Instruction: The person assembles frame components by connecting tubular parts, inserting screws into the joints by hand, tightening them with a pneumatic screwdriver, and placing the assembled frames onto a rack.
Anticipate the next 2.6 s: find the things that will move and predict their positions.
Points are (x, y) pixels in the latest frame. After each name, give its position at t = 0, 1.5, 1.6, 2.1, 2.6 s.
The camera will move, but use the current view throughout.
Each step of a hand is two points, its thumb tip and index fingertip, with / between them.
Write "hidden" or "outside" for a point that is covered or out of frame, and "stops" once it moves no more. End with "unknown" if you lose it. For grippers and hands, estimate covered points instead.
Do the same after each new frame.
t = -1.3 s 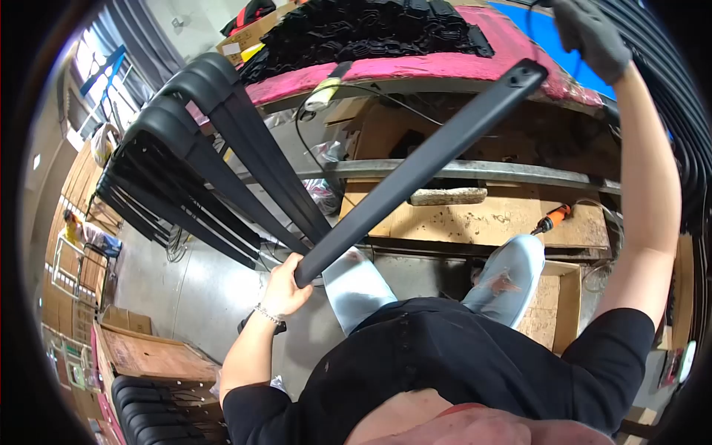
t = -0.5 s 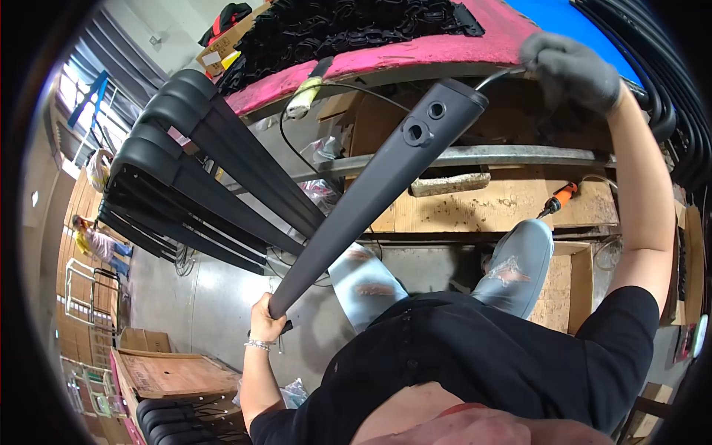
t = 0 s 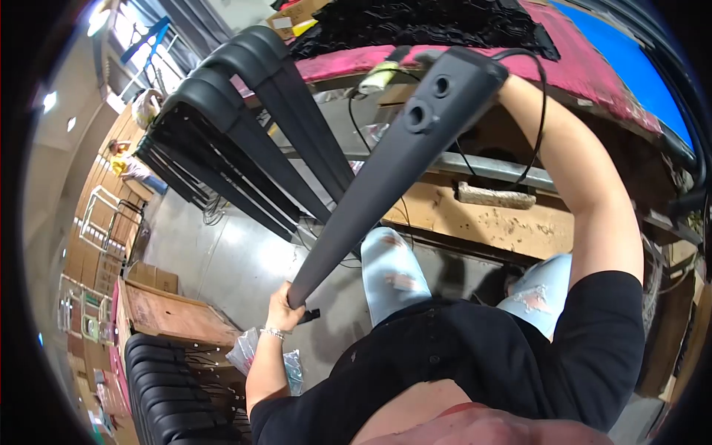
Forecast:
long bent black frame tube: (343, 228) (381, 214) (385, 219) (385, 227) (386, 228)
thin black cable: (541, 72) (570, 76) (556, 91) (568, 154) (567, 170)
left hand: (303, 303)/(297, 294) (319, 284)/(318, 274) (321, 284)/(320, 276) (319, 286)/(316, 278) (316, 287)/(315, 277)
right hand: (420, 83)/(411, 69) (605, 62)/(605, 67) (571, 74)/(577, 82) (574, 126)/(563, 119) (550, 134)/(553, 131)

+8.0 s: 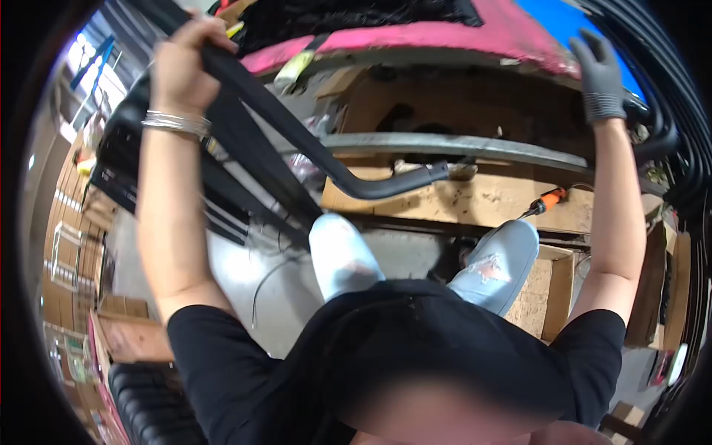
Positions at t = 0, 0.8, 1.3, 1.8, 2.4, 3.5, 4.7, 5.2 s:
long bent black frame tube: (236, 76) (312, 49) (333, 89) (333, 89) (338, 112) (330, 112) stops
thin black cable: (263, 284) (357, 15) (272, 267) stops
short black connector tube with holes: hidden (489, 13) (429, 177) (456, 219) (464, 216) (454, 215) stops
orange pneumatic screwdriver: (547, 201) (547, 201) (547, 201) (547, 201) (547, 201) (547, 201) (557, 195) (501, 137)
left hand: (209, 27)/(208, 18) (338, 87)/(324, 77) (464, 185)/(464, 169) (398, 205)/(389, 184) (364, 134)/(356, 131) (365, 135)/(356, 130) (442, 161)/(437, 159) (431, 161)/(430, 158)
right hand: (575, 39)/(580, 30) (497, 22)/(507, 19) (469, 213)/(473, 200) (482, 194)/(472, 184) (490, 196)/(484, 186) (477, 196)/(472, 185) (562, 186)/(558, 187) (508, 144)/(508, 124)

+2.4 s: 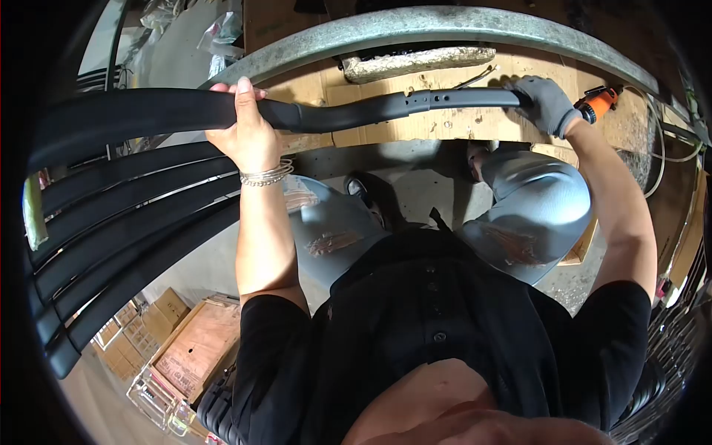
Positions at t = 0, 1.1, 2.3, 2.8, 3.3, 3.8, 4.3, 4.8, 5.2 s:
long bent black frame tube: (156, 111) (153, 105) (170, 93) (170, 93) (170, 93) (170, 93) (170, 93) (170, 93) (204, 75)
short black connector tube with holes: (467, 99) (452, 97) (452, 94) (452, 94) (452, 94) (452, 94) (452, 94) (452, 94) (458, 97)
orange pneumatic screwdriver: (599, 103) (599, 103) (621, 127) (634, 135) (526, 111) (510, 110) (517, 98) (480, 72) (460, 57)
small black screws: hidden hidden hidden hidden (392, 104) (392, 109) (425, 128) hidden hidden
left hand: (245, 83)/(229, 85) (248, 82)/(227, 82) (427, 45)/(415, 37) (408, 52)/(403, 44) (383, 100)/(384, 93) (382, 99)/(385, 98) (420, 112)/(421, 111) (332, 128)/(317, 133) (278, 84)/(266, 92)
right hand: (522, 107)/(512, 89) (498, 103)/(489, 82) (630, 118)/(620, 107) (640, 161)/(638, 75) (488, 117)/(503, 56) (472, 120)/(482, 65) (487, 100)/(497, 60) (444, 95)/(442, 70) (423, 93)/(430, 75)

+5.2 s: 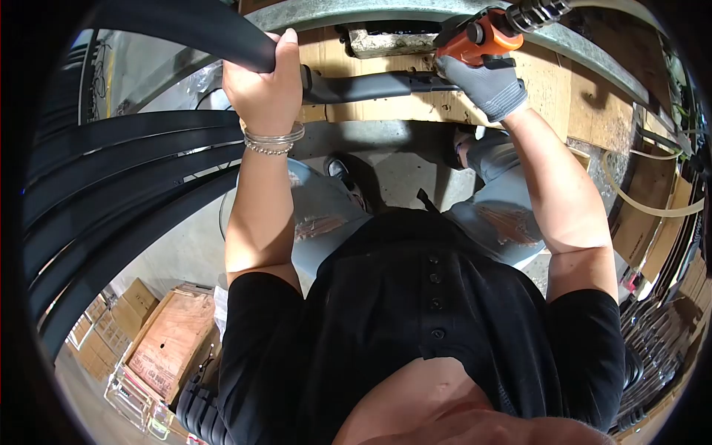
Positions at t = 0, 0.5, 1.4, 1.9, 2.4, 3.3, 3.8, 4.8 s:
long bent black frame tube: (206, 24) (223, 18) (226, 17) (228, 30) (231, 35) (221, 37) (221, 39) (229, 33)
short black connector tube with holes: (447, 83) (444, 85) (453, 81) (447, 89) (430, 93) (451, 81) (440, 96) (462, 104)
orange pneumatic screwdriver: (481, 38) (471, 41) (482, 28) (469, 35) (447, 51) (469, 20) (447, 39) (519, 16)
left hand: (294, 35)/(278, 42) (286, 34)/(276, 38) (287, 43)/(274, 45) (279, 49)/(255, 43) (274, 46)/(252, 47) (278, 47)/(269, 45) (280, 45)/(272, 46) (284, 47)/(273, 44)
right hand: (437, 66)/(445, 51) (435, 68)/(444, 52) (438, 59)/(449, 45) (432, 71)/(439, 54) (423, 65)/(428, 50) (422, 50)/(434, 37) (424, 61)/(427, 46) (474, 22)/(476, 11)

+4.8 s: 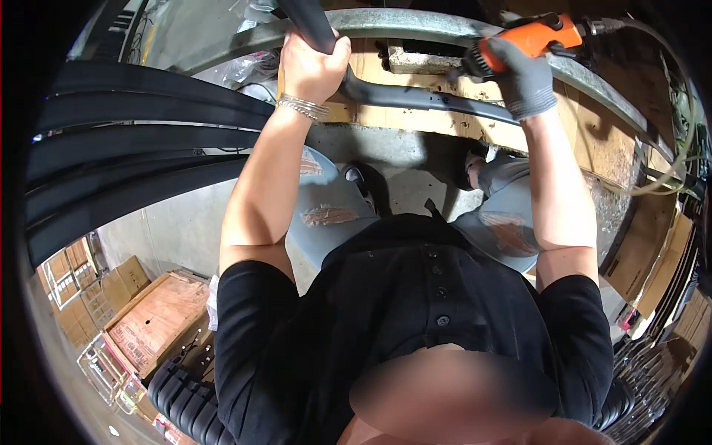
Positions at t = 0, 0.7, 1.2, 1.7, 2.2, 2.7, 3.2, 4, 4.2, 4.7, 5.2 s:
long bent black frame tube: (308, 18) (271, 6) (271, 6) (271, 6) (295, 24) (312, 24) (316, 43) outside outside outside outside
short black connector tube with holes: (476, 108) (450, 93) (450, 93) (450, 93) (454, 88) (498, 97) (497, 101) (514, 120) (495, 111) stops
orange pneumatic screwdriver: (525, 42) (529, 106) (518, 108) (506, 83) (515, 76) (458, 64) (463, 65) (447, 92) (633, 119) (587, 136) (591, 131)
small black screws: hidden (412, 98) (425, 109) hidden hidden hidden hidden hidden hidden hidden hidden
left hand: (340, 44)/(331, 40) (404, 93)/(403, 95) (418, 102)/(419, 107) (411, 98)/(408, 96) (330, 17)/(319, 13) (347, 19)/(344, 24) (345, 24)/(346, 28) outside/(308, 3) outside/(283, 6) unknown
right hand: (491, 45)/(493, 37) (487, 112)/(501, 69) (484, 115)/(498, 74) (470, 87)/(479, 64) (489, 69)/(491, 64) (428, 82)/(432, 69) (433, 86)/(439, 71) (427, 96)/(438, 59) (598, 105)/(604, 79) (595, 134)/(590, 132) unknown

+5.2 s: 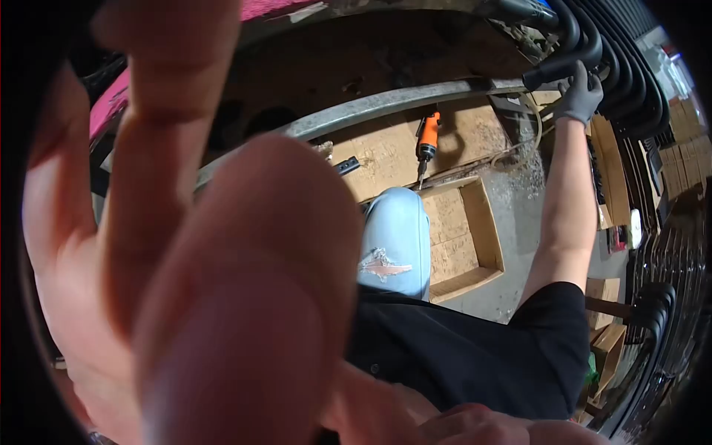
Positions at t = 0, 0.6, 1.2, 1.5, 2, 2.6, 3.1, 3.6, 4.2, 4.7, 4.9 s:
long bent black frame tube: (343, 168) (343, 168) (343, 168) (343, 168) (343, 168) (103, 171) (84, 267) (86, 238) (90, 226) (88, 222) (85, 219)
short black connector tube with holes: (347, 166) (347, 166) (347, 166) (347, 166) (347, 166) (318, 180) (296, 203) (286, 196) (284, 202) stops
long bent black frame tube: (581, 39) (539, 18) (543, 14) (529, 15) (528, 138) (511, 159) (515, 157) (479, 115) (443, 86) (436, 81) (429, 80)
right hand: (576, 64)/(584, 69) (522, 84)/(555, 78) (535, 36)/(546, 22) (513, 61)/(519, 62) (438, 140)/(447, 142) (445, 156)/(454, 152) (446, 163)/(454, 159) (410, 146)/(413, 140) (393, 131)/(392, 123) (385, 131)/(383, 122) (380, 129)/(377, 121)

